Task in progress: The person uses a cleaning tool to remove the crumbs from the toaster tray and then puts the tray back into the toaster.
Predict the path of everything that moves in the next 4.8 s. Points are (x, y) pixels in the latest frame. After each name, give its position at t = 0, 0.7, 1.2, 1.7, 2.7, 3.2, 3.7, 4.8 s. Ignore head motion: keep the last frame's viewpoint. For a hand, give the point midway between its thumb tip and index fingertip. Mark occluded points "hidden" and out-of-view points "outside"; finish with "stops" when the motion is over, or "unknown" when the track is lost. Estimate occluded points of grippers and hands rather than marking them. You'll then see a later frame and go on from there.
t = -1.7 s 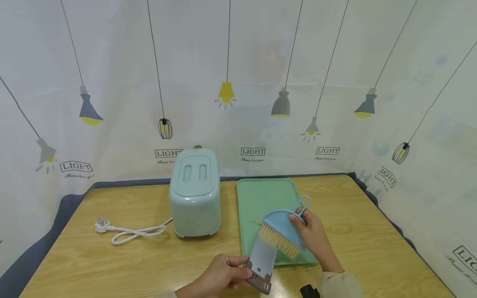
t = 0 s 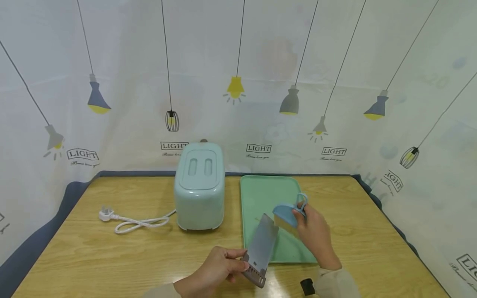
blue hand brush with tan bristles: (288, 218) (300, 222) (293, 230) (284, 237) (276, 231) (283, 220) (288, 217) (312, 230)
left hand: (250, 255) (247, 250) (248, 249) (248, 247) (247, 250) (245, 253) (241, 252) (236, 250)
right hand: (292, 207) (305, 209) (299, 215) (291, 219) (287, 214) (293, 205) (294, 207) (314, 215)

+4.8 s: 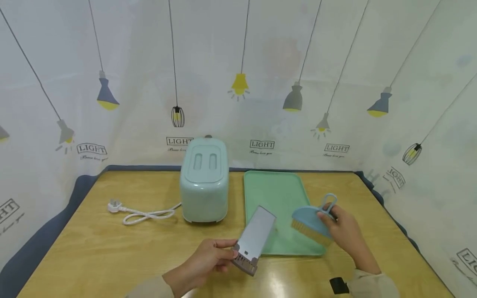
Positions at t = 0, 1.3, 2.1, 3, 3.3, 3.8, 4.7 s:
blue hand brush with tan bristles: (313, 223) outside stops
metal toaster crumb tray: (254, 238) (237, 248) (232, 249) (222, 251) (214, 255) (199, 255) (201, 250)
left hand: (239, 242) (221, 253) (217, 255) (207, 261) (199, 264) (188, 269) (193, 260)
right hand: (316, 209) (336, 278) (334, 291) (327, 225) (309, 208) (267, 187) (216, 186)

